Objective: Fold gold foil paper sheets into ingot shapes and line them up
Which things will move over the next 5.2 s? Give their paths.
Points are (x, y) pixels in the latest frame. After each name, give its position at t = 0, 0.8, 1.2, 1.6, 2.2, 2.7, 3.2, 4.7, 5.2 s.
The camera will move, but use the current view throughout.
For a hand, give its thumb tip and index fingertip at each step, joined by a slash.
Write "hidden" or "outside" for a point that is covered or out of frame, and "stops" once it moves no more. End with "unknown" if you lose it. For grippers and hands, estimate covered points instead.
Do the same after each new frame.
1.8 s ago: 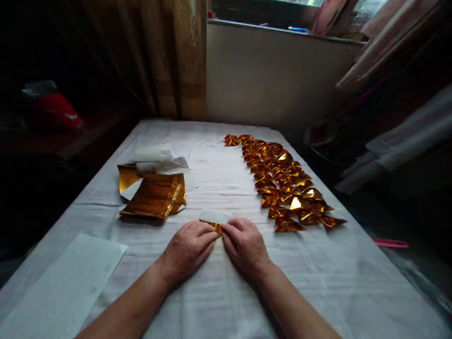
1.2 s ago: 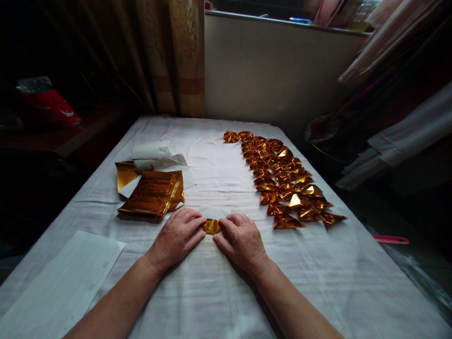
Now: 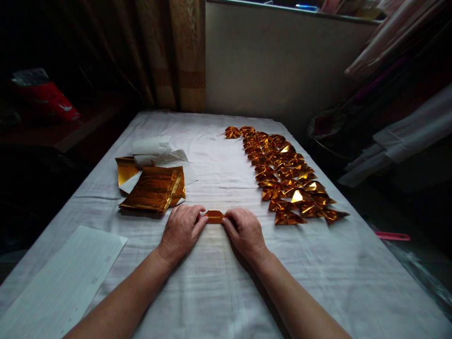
left hand: (205, 217)/(204, 213) (205, 217)/(209, 214) (206, 218)/(209, 215) (201, 218)/(205, 215) (214, 240)/(216, 215) (207, 226)/(211, 216) (208, 222)/(212, 213) (210, 228)/(213, 228) (210, 226)/(211, 226)
right hand: (225, 218)/(225, 221) (226, 216)/(222, 216) (209, 241)/(208, 214) (217, 240)/(217, 215) (215, 241)/(217, 214) (225, 225)/(222, 217) (226, 226)/(223, 226) (235, 226)/(221, 215) (220, 230)/(219, 233)

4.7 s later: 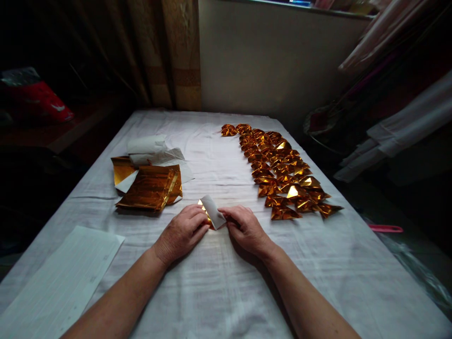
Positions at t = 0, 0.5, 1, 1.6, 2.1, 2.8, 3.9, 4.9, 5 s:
right hand: (231, 222)/(217, 212) (217, 227)/(215, 229) (217, 223)/(217, 225) (217, 222)/(219, 226) (215, 223)/(217, 224) (230, 214)/(224, 213) (236, 220)/(225, 206) (221, 222)/(219, 219) (222, 220)/(222, 216)

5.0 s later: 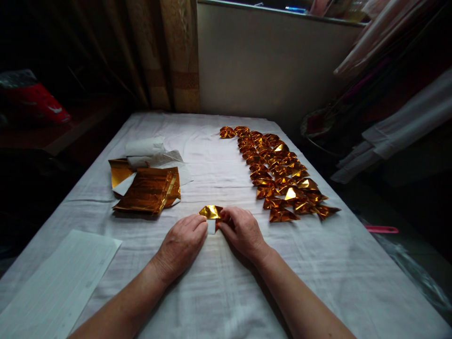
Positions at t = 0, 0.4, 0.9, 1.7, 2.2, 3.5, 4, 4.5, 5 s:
left hand: (205, 230)/(209, 228) (207, 238)/(217, 229) (209, 238)/(218, 231) (205, 233)/(212, 223) (198, 227)/(200, 225) (199, 221)/(201, 220) (201, 222)/(199, 222) (200, 218)/(200, 215) (200, 216)/(202, 214)
right hand: (221, 222)/(221, 218) (220, 223)/(224, 219) (225, 218)/(226, 211) (217, 229)/(216, 222) (216, 232)/(215, 222) (211, 227)/(214, 221) (220, 219)/(218, 222) (221, 215)/(219, 213) (223, 215)/(219, 211)

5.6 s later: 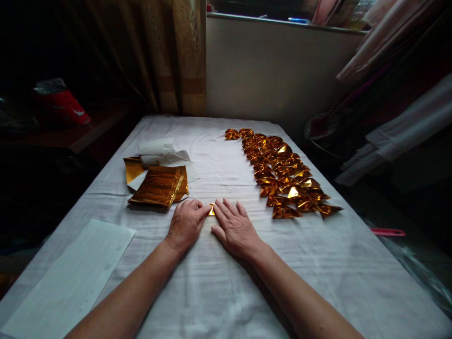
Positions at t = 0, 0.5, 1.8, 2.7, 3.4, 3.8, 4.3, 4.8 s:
gold foil paper ingot: (213, 210) (214, 209) (217, 208) (215, 209) (217, 210) (215, 196) (212, 188) (212, 187)
left hand: (207, 213)/(211, 210) (204, 216)/(209, 211) (215, 231)/(222, 214) (211, 230)/(215, 213) (212, 213)/(212, 212) (207, 197)/(207, 197) (203, 188)/(205, 191) (203, 185)/(204, 183)
right hand: (212, 227)/(211, 206) (217, 225)/(218, 206) (216, 225)/(220, 204) (214, 223)/(217, 203) (225, 214)/(223, 209) (225, 194)/(221, 200) (221, 184)/(216, 185) (223, 185)/(218, 187)

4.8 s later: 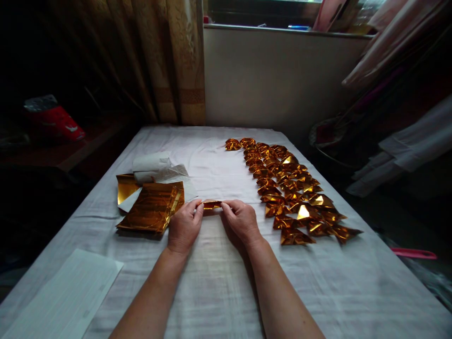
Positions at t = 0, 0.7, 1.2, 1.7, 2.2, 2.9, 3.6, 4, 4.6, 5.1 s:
gold foil paper ingot: (212, 206) (210, 208) (208, 208) (208, 207) (210, 206) (225, 173) (238, 152) (237, 152) stops
left hand: (201, 205)/(203, 202) (199, 206)/(202, 206) (198, 205)/(199, 210) (197, 203)/(200, 208) (199, 205)/(201, 209) (197, 201)/(202, 206) (189, 198)/(198, 204) (191, 200)/(199, 205) (192, 199)/(199, 206) (174, 196)/(178, 195)
right hand: (224, 204)/(219, 206) (222, 205)/(217, 207) (218, 207)/(214, 210) (218, 207)/(213, 209) (222, 205)/(219, 205) (238, 176)/(238, 177) (243, 150)/(244, 151) (243, 149)/(244, 149) (222, 173)/(220, 173) (208, 189)/(205, 187)

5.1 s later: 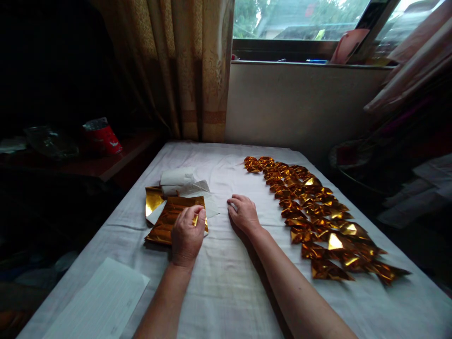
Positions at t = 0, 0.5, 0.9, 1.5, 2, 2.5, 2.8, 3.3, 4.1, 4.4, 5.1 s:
gold foil sheet with white back: (180, 215) (181, 215) (184, 217) (185, 219) (228, 227) (235, 235) (233, 238) (238, 243) (232, 234) (234, 241) (239, 234)
left hand: (202, 211)/(203, 210) (193, 227)/(188, 217) (197, 232)/(193, 220) (190, 223)/(190, 229) (221, 215)/(215, 216) (220, 244)/(228, 234) (217, 243)/(227, 237) (226, 242)/(226, 248) (224, 232)/(223, 235) (227, 236)/(227, 239) (230, 228)/(228, 231)
right hand: (230, 206)/(226, 203) (238, 230)/(232, 227) (239, 231)/(231, 228) (238, 229)/(231, 227) (252, 215)/(245, 205) (254, 220)/(251, 210) (252, 220)/(249, 207) (252, 261)/(248, 257) (241, 229)/(240, 223) (243, 234)/(242, 231) (249, 228)/(247, 217)

